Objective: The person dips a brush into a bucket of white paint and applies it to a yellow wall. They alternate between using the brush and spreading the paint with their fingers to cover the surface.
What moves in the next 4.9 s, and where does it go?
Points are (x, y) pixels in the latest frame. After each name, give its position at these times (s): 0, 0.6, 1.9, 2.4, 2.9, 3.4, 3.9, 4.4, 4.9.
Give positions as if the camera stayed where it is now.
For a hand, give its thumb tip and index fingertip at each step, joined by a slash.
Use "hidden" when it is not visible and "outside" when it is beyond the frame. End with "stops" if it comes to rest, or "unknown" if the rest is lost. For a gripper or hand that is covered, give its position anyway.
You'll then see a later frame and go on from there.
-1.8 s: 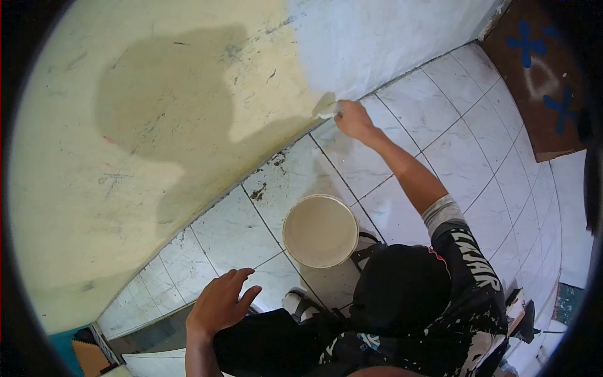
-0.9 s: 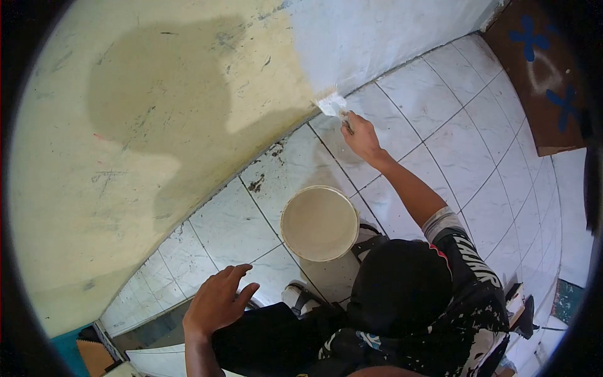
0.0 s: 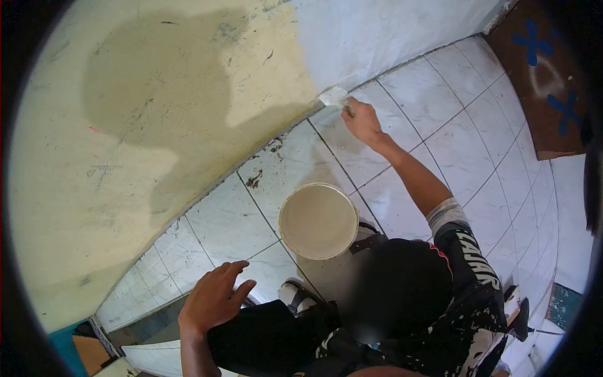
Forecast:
wide paint-covered paintbrush: (338, 99) (335, 78) (342, 56) (355, 109) (357, 88) (368, 58) (373, 85) outside (359, 100)
right hand: (344, 112)/(347, 108) (343, 102)/(346, 92) (353, 86)/(357, 78) (361, 121)/(364, 113) (364, 100)/(366, 93) (376, 80)/(380, 78) (379, 97)/(383, 90) (411, 27)/(416, 24) (365, 113)/(370, 106)

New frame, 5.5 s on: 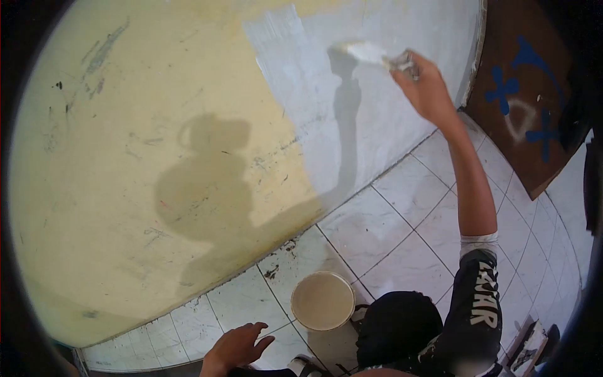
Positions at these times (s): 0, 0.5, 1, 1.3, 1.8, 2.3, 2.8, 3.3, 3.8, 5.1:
wide paint-covered paintbrush: (374, 56) outside (326, 116) outside (302, 185) (285, 261) (314, 305) (315, 303) (313, 302) (346, 288)
left hand: (272, 338)/(264, 327) (275, 346)/(269, 334) (271, 354)/(267, 338) (272, 361)/(267, 344) (264, 372)/(259, 352) (254, 372)/(250, 355) (255, 372)/(250, 355) (256, 370)/(251, 353) (257, 367)/(252, 350) (258, 361)/(253, 344)
right hand: (394, 72)/(397, 63) (313, 8)/(319, 3) (343, 132)/(347, 117) outside (313, 201)/(317, 187) (298, 259)/(287, 243) (329, 304)/(317, 302) (324, 305)/(322, 302) (326, 305)/(319, 301) (362, 285)/(360, 292)

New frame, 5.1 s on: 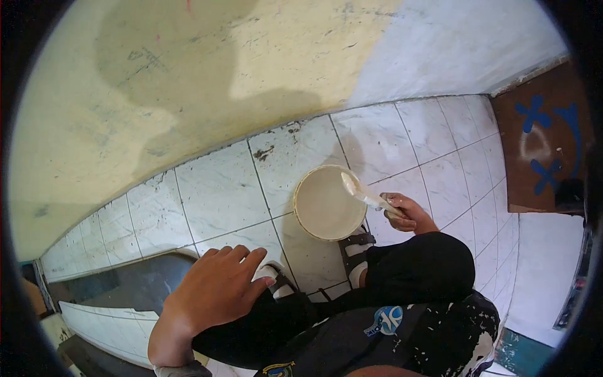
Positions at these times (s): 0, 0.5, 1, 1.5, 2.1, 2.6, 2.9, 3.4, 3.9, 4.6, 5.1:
wide paint-covered paintbrush: (369, 197) (462, 60) hidden (429, 1) (381, 32) hidden (385, 32) (443, 10) (391, 44) outside (379, 91)
left hand: (271, 283)/(261, 254) (272, 285)/(261, 255) (267, 293)/(257, 263) (273, 292)/(262, 261) (275, 292)/(262, 261) (277, 291)/(265, 260) (278, 288)/(266, 260) (278, 275)/(264, 249) (286, 274)/(272, 249) (281, 266)/(266, 243) (282, 271)/(265, 249)
right hand: (390, 200)/(383, 207) (488, 114)/(477, 105) unknown

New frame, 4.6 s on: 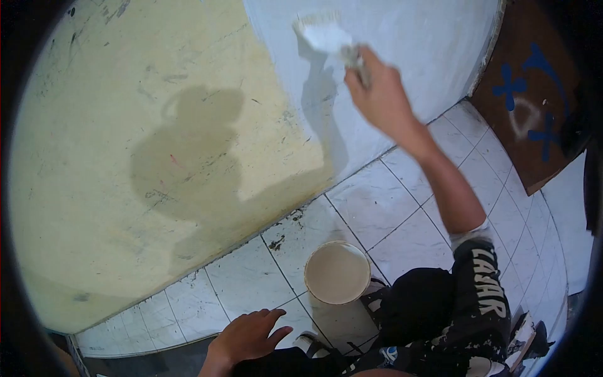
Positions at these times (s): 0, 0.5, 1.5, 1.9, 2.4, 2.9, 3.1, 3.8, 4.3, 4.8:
wide paint-covered paintbrush: (334, 41) (344, 167) (338, 191) (330, 138) (325, 163) (331, 178) (333, 155) (330, 187) (336, 173) (331, 156)
right hand: (349, 73)/(351, 56) (356, 182)/(359, 175) (347, 198)/(347, 190) (343, 150)/(341, 145) (333, 186)/(332, 172) (338, 182)/(337, 177) (342, 163)/(341, 157) (337, 201)/(336, 191) (343, 179)/(344, 174) (338, 177)/(339, 168)

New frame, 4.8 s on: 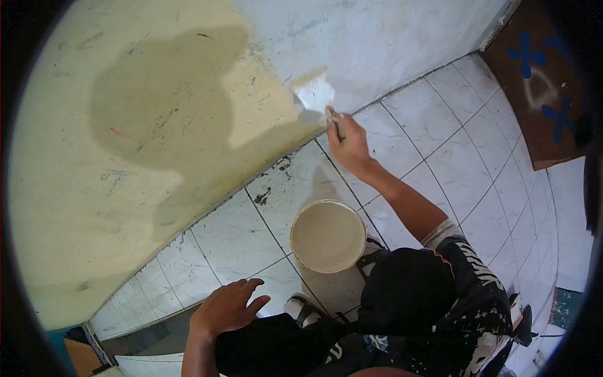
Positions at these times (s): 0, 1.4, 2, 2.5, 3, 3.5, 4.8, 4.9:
wide paint-covered paintbrush: (319, 98) (326, 94) (331, 144) (333, 125) (335, 144) (332, 132) (331, 121) (333, 131)
right hand: (329, 124)/(330, 112) (337, 121)/(337, 109) (336, 156)/(338, 148) (342, 140)/(346, 134) (343, 148)/(342, 154) (342, 140)/(342, 149) (345, 132)/(345, 140) (344, 140)/(344, 148)

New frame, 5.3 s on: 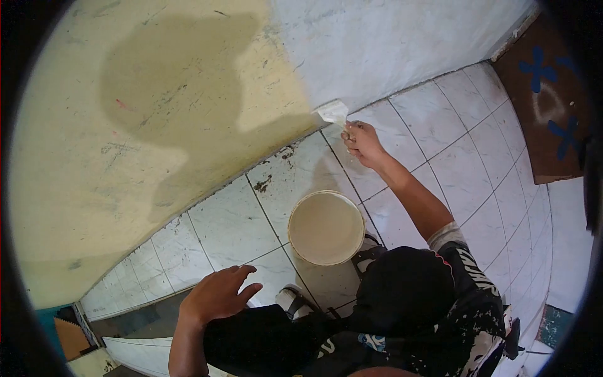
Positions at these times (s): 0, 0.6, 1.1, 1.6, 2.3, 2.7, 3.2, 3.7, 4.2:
wide paint-covered paintbrush: (337, 115) (337, 123) (332, 183) (311, 219) (307, 227) (332, 223) (348, 226) (352, 198) (342, 137)
right hand: (346, 123)/(346, 130) (342, 127)/(343, 133) (361, 175)/(357, 162) (331, 231)/(313, 225) (323, 226)/(317, 215) (348, 214)/(357, 212) (368, 219)/(371, 223) (376, 194)/(377, 196) (350, 147)/(352, 152)

